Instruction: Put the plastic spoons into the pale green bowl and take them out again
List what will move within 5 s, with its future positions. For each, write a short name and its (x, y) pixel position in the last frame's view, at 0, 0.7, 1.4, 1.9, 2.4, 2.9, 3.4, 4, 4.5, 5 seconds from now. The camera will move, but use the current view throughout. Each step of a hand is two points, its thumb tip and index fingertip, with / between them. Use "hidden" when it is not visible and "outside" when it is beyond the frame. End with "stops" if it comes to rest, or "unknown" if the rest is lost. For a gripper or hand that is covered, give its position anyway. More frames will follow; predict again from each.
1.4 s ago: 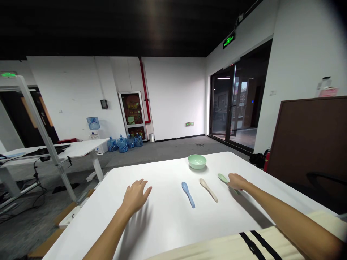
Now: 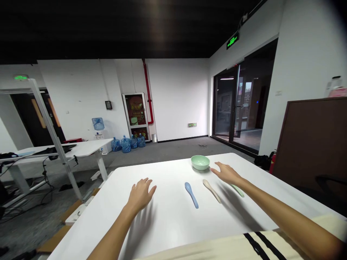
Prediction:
right hand: (212, 168)/(215, 163) (210, 180)/(211, 173) stops

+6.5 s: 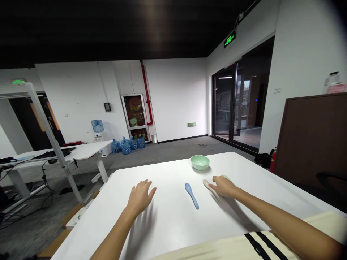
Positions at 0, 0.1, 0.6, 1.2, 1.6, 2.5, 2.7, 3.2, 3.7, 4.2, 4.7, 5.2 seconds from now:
beige plastic spoon: (211, 190) (211, 190) (211, 189) (211, 190) (211, 190) (206, 163) (203, 161) (201, 163) stops
right hand: (210, 184)/(213, 184) (210, 189)/(214, 190) (212, 191)/(215, 193) (211, 191)/(215, 193) (213, 192)/(216, 193) (206, 164)/(209, 168) (204, 161)/(206, 163) (201, 163)/(203, 162) (200, 163)/(203, 162) (205, 159)/(207, 157) (211, 175)/(211, 169) (211, 176)/(212, 170)

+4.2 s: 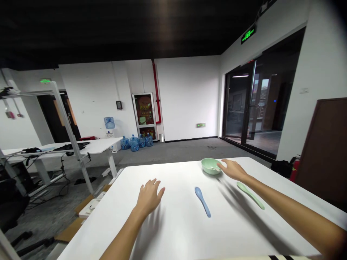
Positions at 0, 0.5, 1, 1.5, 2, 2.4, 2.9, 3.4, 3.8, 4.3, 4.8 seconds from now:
beige plastic spoon: (214, 170) (214, 170) (214, 170) (214, 170) (214, 170) (214, 170) (214, 170) (213, 168) (214, 164) (212, 185) (211, 196)
right hand: (218, 163)/(221, 161) (225, 182)/(226, 175) (225, 183)/(226, 176) (225, 183)/(226, 176) (224, 181)/(225, 176) (221, 174)/(222, 172) (215, 164)/(217, 167) (213, 168)/(215, 166) (214, 165)/(216, 167) (214, 188)/(218, 195) (213, 200)/(217, 206)

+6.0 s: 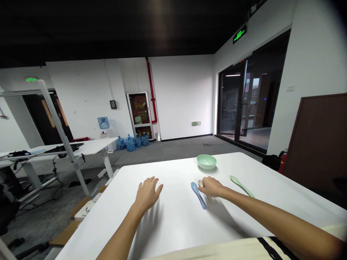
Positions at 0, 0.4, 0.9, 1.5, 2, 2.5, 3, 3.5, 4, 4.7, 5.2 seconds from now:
blue plastic spoon: (198, 195) (198, 195) (215, 182) (223, 189) stops
right hand: (200, 189)/(206, 192) (200, 197)/(200, 194) (216, 185)/(219, 187) (225, 190)/(225, 189) (223, 190)/(226, 190) (217, 173)/(222, 175) (214, 175)/(216, 165) (216, 177)/(216, 166) (216, 177)/(216, 168) stops

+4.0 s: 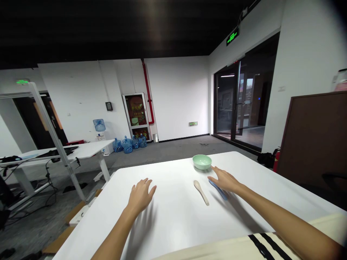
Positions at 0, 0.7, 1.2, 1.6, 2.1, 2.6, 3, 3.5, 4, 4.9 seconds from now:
beige plastic spoon: (201, 192) (201, 192) (201, 192) (201, 192) (201, 192) (201, 192) (201, 191) (202, 164) stops
right hand: (210, 177)/(210, 168) (210, 177)/(209, 169) (210, 177)/(209, 169) (210, 177)/(210, 169) (207, 173)/(208, 171) (198, 192)/(205, 193) (203, 198)/(204, 197) (202, 167)/(205, 170) (202, 161)/(206, 161) (203, 161)/(206, 162)

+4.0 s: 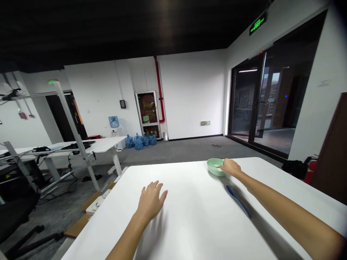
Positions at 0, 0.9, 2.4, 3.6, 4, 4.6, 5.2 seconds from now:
beige plastic spoon: (221, 167) (220, 169) (223, 173) (219, 169) (221, 164) (241, 185) (245, 198)
right hand: (218, 166)/(223, 167) (219, 167)/(223, 167) (233, 186)/(234, 176) (218, 169)/(222, 167) (220, 166)/(224, 169) (243, 189)/(252, 200) (248, 202)/(250, 203)

